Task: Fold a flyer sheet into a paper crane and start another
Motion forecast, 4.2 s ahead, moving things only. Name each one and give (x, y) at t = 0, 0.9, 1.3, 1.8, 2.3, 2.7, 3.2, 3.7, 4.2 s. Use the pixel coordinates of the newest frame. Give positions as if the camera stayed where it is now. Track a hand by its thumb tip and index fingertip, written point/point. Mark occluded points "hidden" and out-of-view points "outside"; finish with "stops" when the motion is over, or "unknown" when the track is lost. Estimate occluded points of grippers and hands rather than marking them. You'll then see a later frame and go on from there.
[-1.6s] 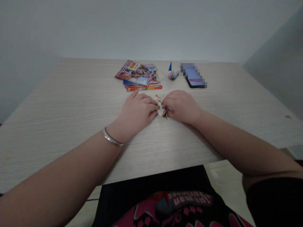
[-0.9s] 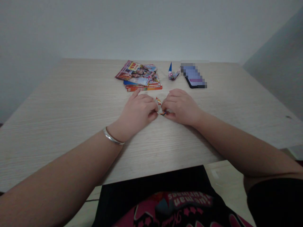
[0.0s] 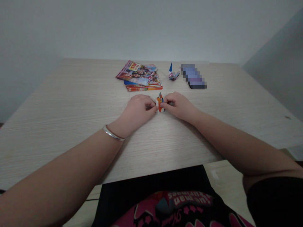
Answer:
left hand: (156, 107)/(154, 113) (156, 109)/(157, 106) (156, 109)/(155, 109) (157, 109)/(156, 110) (156, 110)/(156, 110) (156, 110)/(153, 112) (156, 111)/(156, 112) (158, 112)/(156, 109) (152, 110)/(157, 107)
right hand: (160, 105)/(166, 109) (159, 107)/(164, 108) (158, 107)/(163, 107) (159, 109)/(162, 107) (158, 112)/(158, 104) (160, 111)/(158, 107) (159, 112)/(158, 108) (159, 114)/(160, 107) (159, 112)/(156, 105)

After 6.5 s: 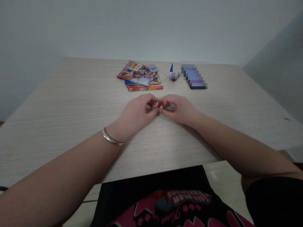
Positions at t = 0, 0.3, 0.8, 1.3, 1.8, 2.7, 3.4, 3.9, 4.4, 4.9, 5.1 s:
red and white folded paper crane: (159, 106) (160, 105) (159, 106) (158, 104) (156, 109) (158, 107) (161, 113) (161, 114) (158, 113) stops
left hand: (159, 110)/(158, 106) (156, 108)/(158, 105) (157, 108)/(157, 107) (159, 106)/(157, 110) (158, 102)/(155, 106) (160, 107)/(156, 111) (164, 113)/(161, 113) (165, 114)/(162, 116) (164, 113)/(159, 115) (163, 110)/(159, 113) (163, 109)/(159, 113)
right hand: (160, 111)/(163, 111) (160, 111)/(162, 111) (162, 108)/(163, 106) (161, 109)/(163, 107) (156, 115)/(160, 113) (158, 117)/(163, 115) (165, 108)/(165, 105) (168, 110)/(167, 111) (166, 109)/(166, 112) (164, 109)/(166, 112) (162, 110)/(165, 113)

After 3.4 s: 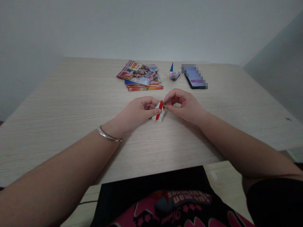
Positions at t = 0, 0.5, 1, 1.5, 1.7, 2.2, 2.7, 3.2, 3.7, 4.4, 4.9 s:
red and white folded paper crane: (160, 112) (159, 113) (157, 113) (155, 112) (155, 113) (154, 113) (154, 111) stops
left hand: (162, 112)/(159, 113) (163, 113)/(160, 116) (162, 112)/(158, 114) (162, 109)/(158, 112) (162, 108)/(157, 113) (161, 107)/(156, 112) (159, 106)/(155, 110) (159, 107)/(156, 108) (159, 106)/(156, 109) (157, 104)/(155, 109) (158, 102)/(155, 108)
right hand: (163, 107)/(164, 103) (167, 109)/(166, 110) (165, 108)/(165, 111) (162, 108)/(165, 111) (161, 109)/(164, 112) (160, 109)/(162, 109) (158, 111)/(161, 111) (158, 109)/(162, 109) (157, 111)/(161, 110) (154, 110)/(161, 111) (154, 110)/(160, 110)

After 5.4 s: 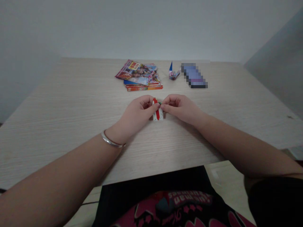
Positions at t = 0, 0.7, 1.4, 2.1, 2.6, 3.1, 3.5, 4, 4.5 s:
left hand: (160, 107)/(156, 111) (161, 106)/(157, 112) (160, 106)/(157, 111) (162, 109)/(159, 115) (162, 108)/(158, 114) (161, 109)/(157, 115) (162, 110)/(157, 117) (162, 110)/(157, 116) (161, 111)/(159, 103)
right hand: (157, 109)/(163, 109) (160, 104)/(164, 106) (158, 106)/(162, 107) (161, 102)/(165, 104) (159, 106)/(163, 106) (160, 105)/(164, 106) (161, 103)/(164, 106) (161, 104)/(165, 104) (163, 98)/(163, 100)

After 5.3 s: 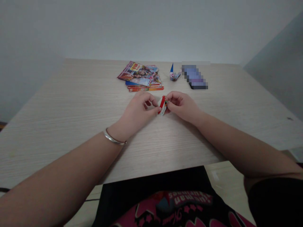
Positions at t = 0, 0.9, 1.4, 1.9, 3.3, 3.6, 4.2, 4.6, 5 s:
left hand: (160, 110)/(155, 107) (164, 106)/(158, 106) (158, 105)/(154, 106) (155, 105)/(152, 105) unknown
right hand: (161, 104)/(164, 105) (163, 107)/(165, 108) (164, 107)/(164, 108) (161, 106)/(161, 107) (160, 97)/(169, 101) stops

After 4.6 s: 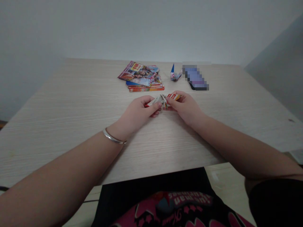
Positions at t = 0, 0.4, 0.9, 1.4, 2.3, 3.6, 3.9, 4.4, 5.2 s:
red and white folded paper crane: (162, 102) (162, 101) (161, 102) (162, 101) (162, 99) (161, 98) (161, 98) (160, 97) (163, 94)
left hand: (163, 104)/(159, 109) (161, 104)/(157, 108) (162, 100)/(159, 103) (159, 98)/(161, 99) (156, 97)/(161, 97) (154, 96)/(158, 96) (155, 97)/(157, 96) (154, 95)/(155, 95) (150, 94)/(154, 94)
right hand: (161, 98)/(169, 101) (161, 98)/(166, 99) (161, 100)/(164, 100) (164, 98)/(163, 98) (166, 97)/(165, 96) (165, 95)/(166, 95) (163, 96)/(168, 97) (164, 96)/(169, 97) (170, 93)/(170, 92)

